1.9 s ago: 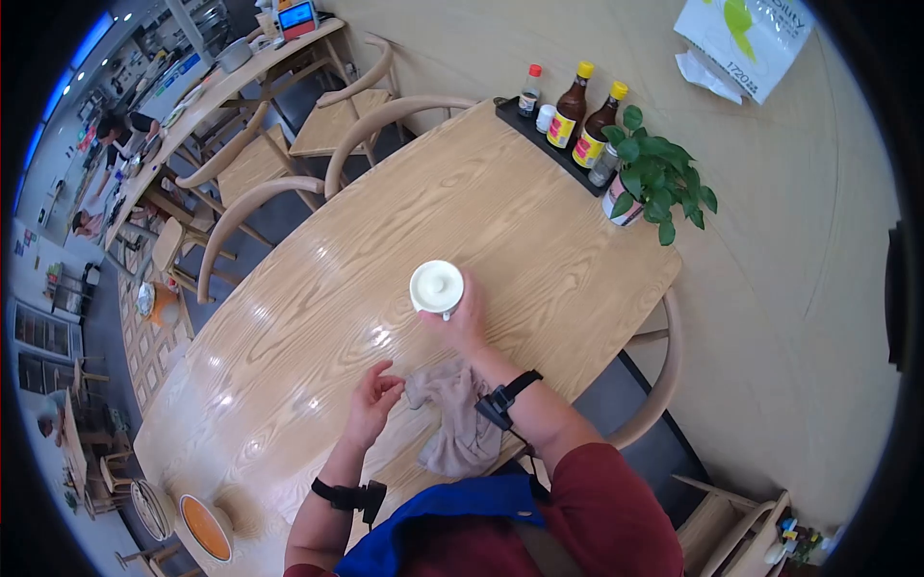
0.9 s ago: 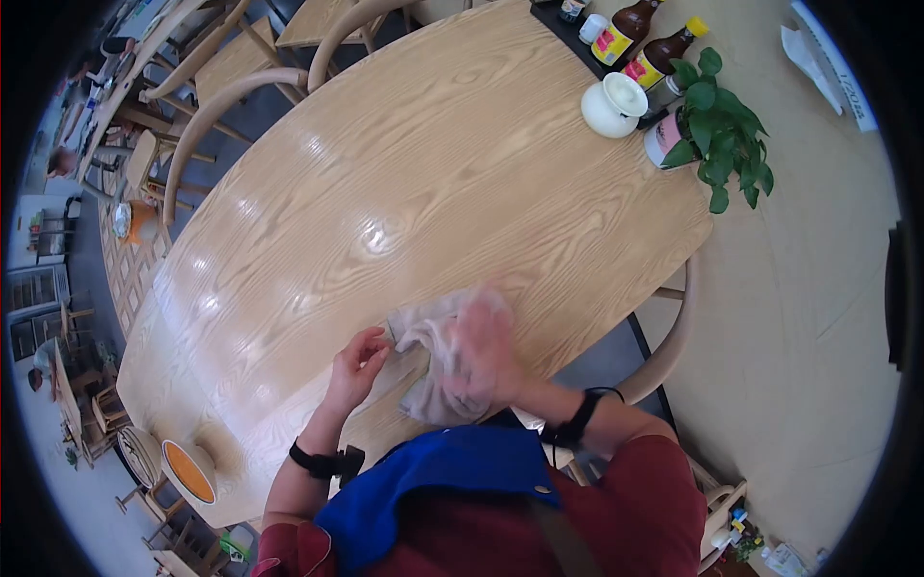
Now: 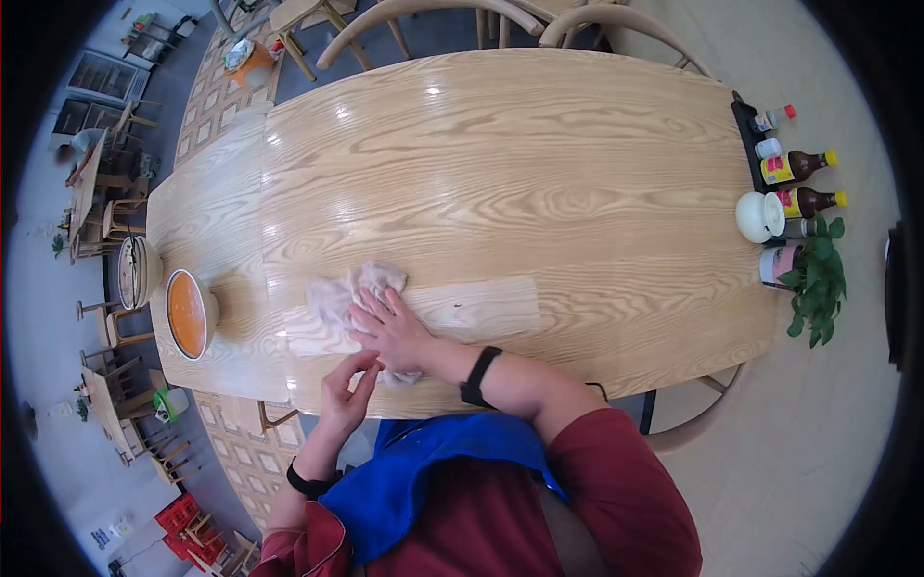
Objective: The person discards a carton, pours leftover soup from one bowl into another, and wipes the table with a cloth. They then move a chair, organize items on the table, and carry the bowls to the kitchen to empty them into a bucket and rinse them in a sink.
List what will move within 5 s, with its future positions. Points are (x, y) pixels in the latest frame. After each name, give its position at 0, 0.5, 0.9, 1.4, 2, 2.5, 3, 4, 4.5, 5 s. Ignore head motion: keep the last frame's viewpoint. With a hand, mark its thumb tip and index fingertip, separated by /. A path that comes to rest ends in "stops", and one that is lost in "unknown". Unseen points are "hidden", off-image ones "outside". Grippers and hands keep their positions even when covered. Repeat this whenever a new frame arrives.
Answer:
pale pink cleaning cloth: (361, 313) (623, 332) (326, 361) (623, 208) (315, 130) (270, 327) (193, 346) stops
left hand: (376, 368)/(376, 352) (284, 393)/(283, 382) (272, 424)/(271, 415) (249, 388)/(265, 384) (255, 387)/(262, 387) (232, 429)/(236, 415) (231, 441)/(235, 432) (161, 373)/(169, 360) (161, 330)/(183, 311) (162, 328)/(191, 312)
right hand: (374, 346)/(357, 318) (585, 339)/(599, 320) (316, 405)/(295, 390) (594, 203)/(627, 194) (280, 155)/(277, 135) (250, 353)/(239, 337) (183, 364)/(170, 344) (232, 366)/(235, 357) (231, 297)/(222, 285) (217, 298)/(208, 288)

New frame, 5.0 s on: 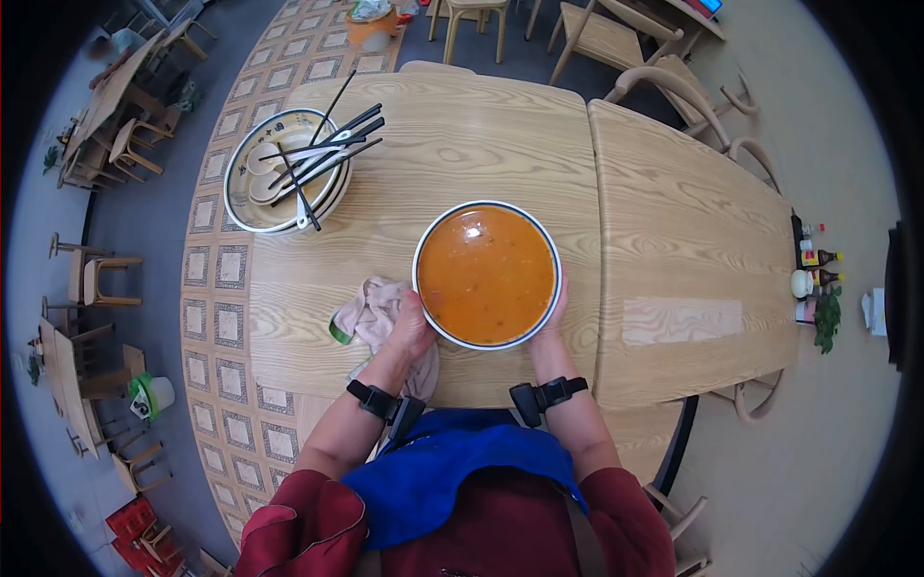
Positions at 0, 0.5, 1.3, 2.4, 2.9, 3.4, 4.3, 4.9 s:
large blue-rimmed soup bowl: (487, 274) (465, 276) (288, 403) (226, 554) (199, 542) (129, 493) (63, 301) (71, 178)
left hand: (408, 287)/(450, 275) (369, 290)/(429, 271) (243, 455)/(270, 402) outside/(230, 560) unknown
right hand: (562, 266)/(534, 248) (551, 261)/(521, 246) (360, 338)/(323, 336) (208, 507)/(206, 514) (178, 514)/(176, 519) unknown

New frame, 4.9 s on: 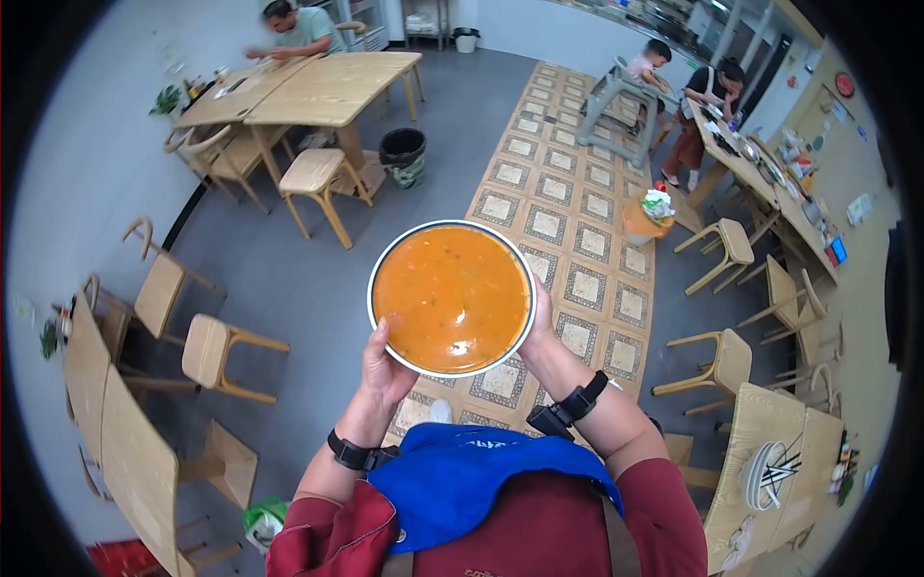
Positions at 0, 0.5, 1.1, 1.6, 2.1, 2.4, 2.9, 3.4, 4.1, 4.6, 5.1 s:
large blue-rimmed soup bowl: (450, 299) (480, 133) (514, 56) (538, 31) (545, 16) (553, 10) (573, 8) (600, 14) (650, 31) (685, 48) (718, 71)
left hand: (383, 321)/(412, 300) (437, 124)/(451, 131) (490, 43)/(497, 52) (520, 21)/(524, 29) (531, 7)/(536, 14) (539, 2)/(544, 8) outside/(566, 5) unknown
right hand: (527, 268)/(497, 260) (529, 130)/(511, 124) (549, 61)/(535, 55) (563, 36)/(552, 32) (566, 22)/(558, 19) (572, 16)/(565, 13) (588, 14)/(583, 12) (614, 18)/(611, 15) (662, 39)/(659, 37) (694, 55)/(693, 53) (727, 79)/(726, 77)

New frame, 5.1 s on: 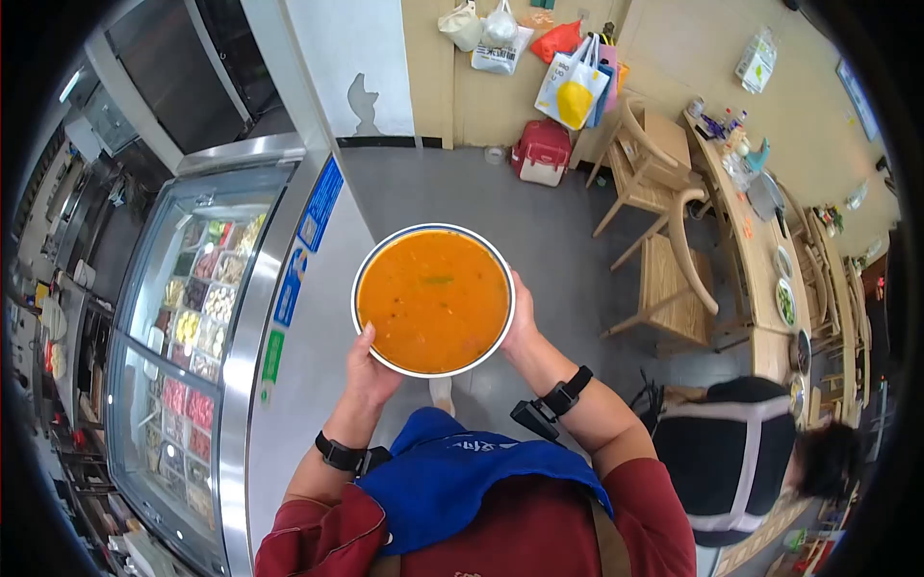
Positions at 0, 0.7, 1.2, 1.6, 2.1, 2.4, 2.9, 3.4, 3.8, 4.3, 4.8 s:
large blue-rimmed soup bowl: (433, 300) (428, 90) (381, 50) (330, 43) (268, 57) (230, 67) (174, 101) (133, 142) (111, 169) (94, 191) (82, 204)
left hand: (369, 324)/(395, 302) (396, 88)/(409, 92) (363, 51)/(368, 56) (316, 46)/(320, 52) unknown
right hand: (509, 263)/(481, 258) (468, 79)/(450, 81) (403, 40)/(390, 43) (345, 30)/(336, 35) (275, 42)/(268, 47) (238, 58)/(231, 64) (180, 91)/(175, 98) (139, 133)/(134, 139) (117, 159)/(114, 164) (100, 180)/(98, 185) (87, 192)/(85, 197)

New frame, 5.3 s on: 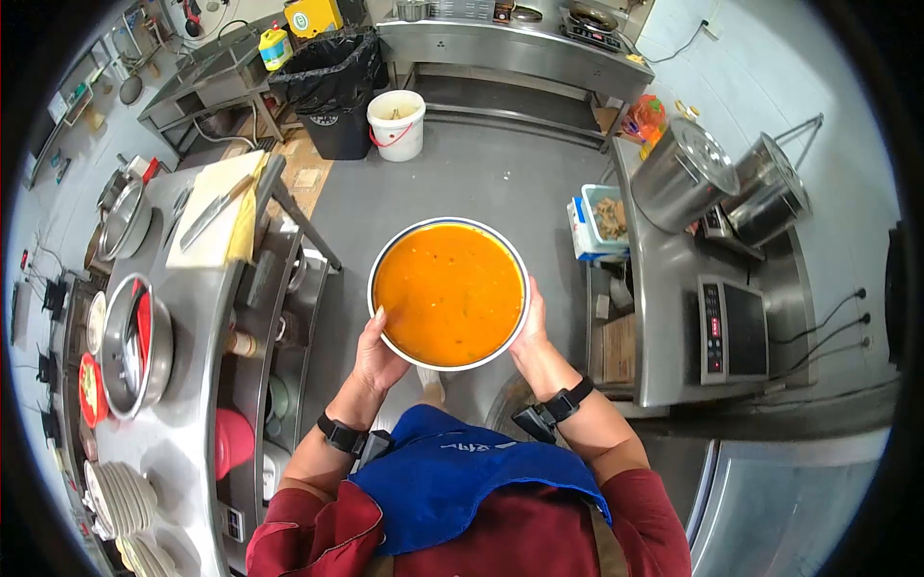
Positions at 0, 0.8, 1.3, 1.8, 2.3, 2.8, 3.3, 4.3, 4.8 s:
large blue-rimmed soup bowl: (448, 293) (426, 85) (410, 66) (405, 98) (408, 101) (400, 94) (403, 97) (279, 62) (217, 89)
left hand: (382, 309)/(407, 291) (395, 85)/(406, 92) (389, 66)/(396, 71) (391, 96)/(395, 101) (391, 100)/(405, 103) (392, 99)/(397, 94) (391, 103)/(401, 101) (269, 76)/(271, 77) (208, 100)/(212, 103)
right hand: (525, 269)/(497, 260) (466, 76)/(450, 75) (439, 58)/(427, 61) (426, 90)/(416, 92) (419, 88)/(415, 97) (387, 84)/(398, 89) (410, 81)/(410, 90) (321, 45)/(317, 57) (249, 64)/(248, 71)

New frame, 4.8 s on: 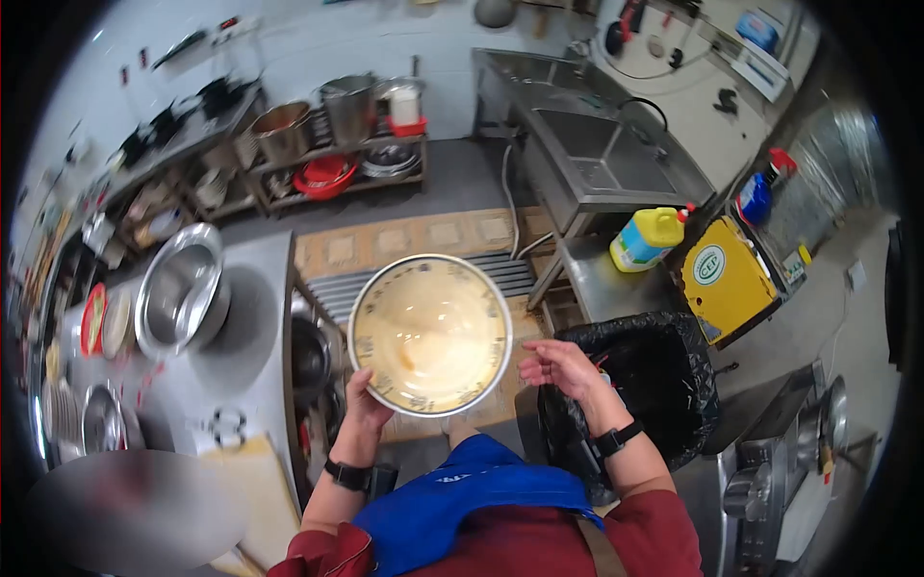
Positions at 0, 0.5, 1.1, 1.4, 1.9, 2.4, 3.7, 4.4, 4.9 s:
large blue-rimmed soup bowl: (429, 335) (406, 165) (473, 96) (502, 85) (552, 75) (578, 82) (592, 98) (587, 113) (601, 132)
left hand: (367, 370)/(394, 346) (363, 169)/(381, 171) (442, 86)/(454, 93) (474, 72)/(484, 80) (529, 58)/(538, 67) (558, 62)/(566, 75) (576, 75)/(584, 90) (575, 94)/(578, 106) (593, 115)/(595, 128)
right hand: (540, 348)/(527, 347) (556, 98)/(528, 101) (542, 6)/(508, 2) (578, 16)/(551, 6) (608, 14)/(588, 8) (592, 6)/(581, 3) (620, 34)/(611, 27) (659, 154)/(665, 158) (654, 154)/(658, 148)

